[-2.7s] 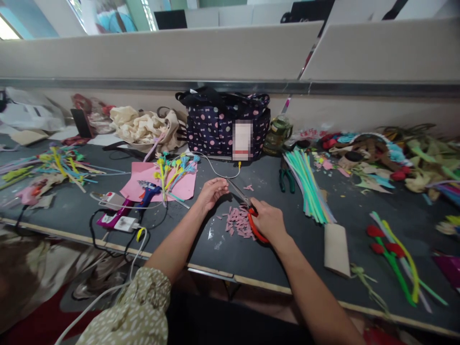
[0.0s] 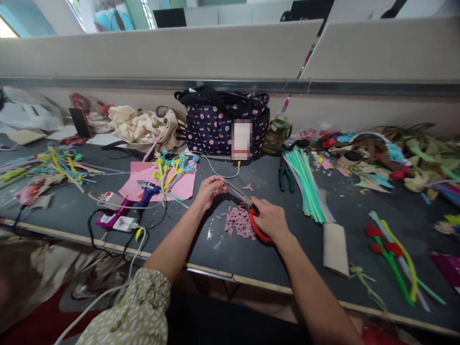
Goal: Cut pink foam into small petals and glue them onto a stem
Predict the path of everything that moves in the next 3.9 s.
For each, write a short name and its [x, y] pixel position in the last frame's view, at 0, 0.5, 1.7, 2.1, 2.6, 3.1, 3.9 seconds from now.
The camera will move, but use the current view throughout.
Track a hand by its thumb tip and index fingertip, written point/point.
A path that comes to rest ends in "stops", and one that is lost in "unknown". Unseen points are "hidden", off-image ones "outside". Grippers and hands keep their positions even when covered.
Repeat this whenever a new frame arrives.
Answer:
red and yellow handled scissors: [250, 204] [251, 204] [250, 206] [255, 201] [264, 198] [265, 197] [261, 199]
small pink foam piece: [225, 183] [226, 184] [227, 186] [228, 188] [235, 192] hidden hidden
left hand: [225, 182]/[224, 181] [227, 184]/[226, 182] [228, 184]/[226, 183] [230, 186]/[228, 185] [234, 193]/[234, 193] [233, 188]/[232, 188] [229, 193]/[237, 176]
right hand: [252, 211]/[251, 198] [252, 211]/[251, 198] [252, 211]/[250, 205] [259, 205]/[255, 192] [260, 199]/[262, 194] [262, 198]/[263, 191] [262, 201]/[263, 185]

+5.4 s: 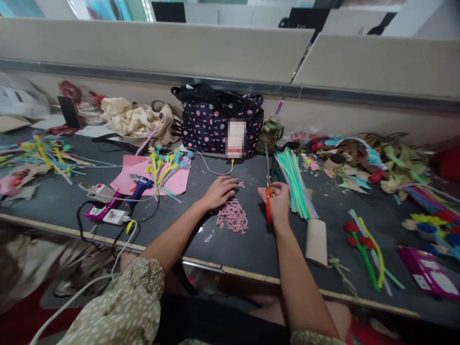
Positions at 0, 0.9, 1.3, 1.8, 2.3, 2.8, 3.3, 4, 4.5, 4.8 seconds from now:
red and yellow handled scissors: [269, 188] [262, 185] [252, 183] [247, 188] [250, 187] [242, 193] [238, 197] stops
small pink foam strip: [236, 186] [221, 175] [214, 173] [213, 172] [216, 173] [213, 173] stops
left hand: [234, 193]/[241, 188] [223, 178]/[224, 176] [216, 174]/[212, 176] [216, 174]/[215, 172] [218, 174]/[218, 174] [213, 172]/[213, 172] stops
right hand: [260, 188]/[272, 184] [255, 191]/[260, 190] [246, 197]/[255, 189] [245, 200]/[251, 187] [247, 198]/[254, 189] [241, 202]/[248, 190] [238, 206]/[243, 194] stops

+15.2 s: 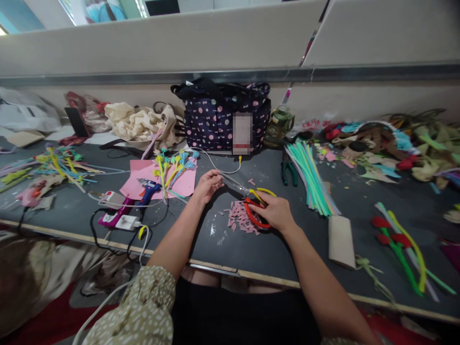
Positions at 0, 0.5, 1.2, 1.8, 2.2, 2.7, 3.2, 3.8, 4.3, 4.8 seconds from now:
red and yellow handled scissors: [248, 195] [248, 195] [249, 195] [250, 193] [262, 184] [270, 179] [265, 182] [268, 183] [268, 179] [271, 180]
small pink foam strip: [220, 174] [220, 174] [220, 175] [213, 169] [226, 176] [238, 185] hidden hidden hidden hidden
left hand: [223, 178]/[219, 175] [223, 177]/[219, 175] [223, 177]/[219, 176] [213, 169]/[209, 169] [228, 180]/[226, 179] [238, 187]/[239, 186] [235, 186]/[236, 184] [251, 183]/[252, 180] [244, 183]/[246, 183] [243, 179]/[242, 177]
right hand: [251, 204]/[252, 192] [251, 204]/[252, 193] [251, 204]/[251, 194] [251, 203]/[257, 189] [261, 192]/[270, 183] [267, 188]/[273, 183] [267, 188]/[264, 186] [267, 189]/[265, 187] [268, 188]/[266, 185] [271, 186]/[268, 184]

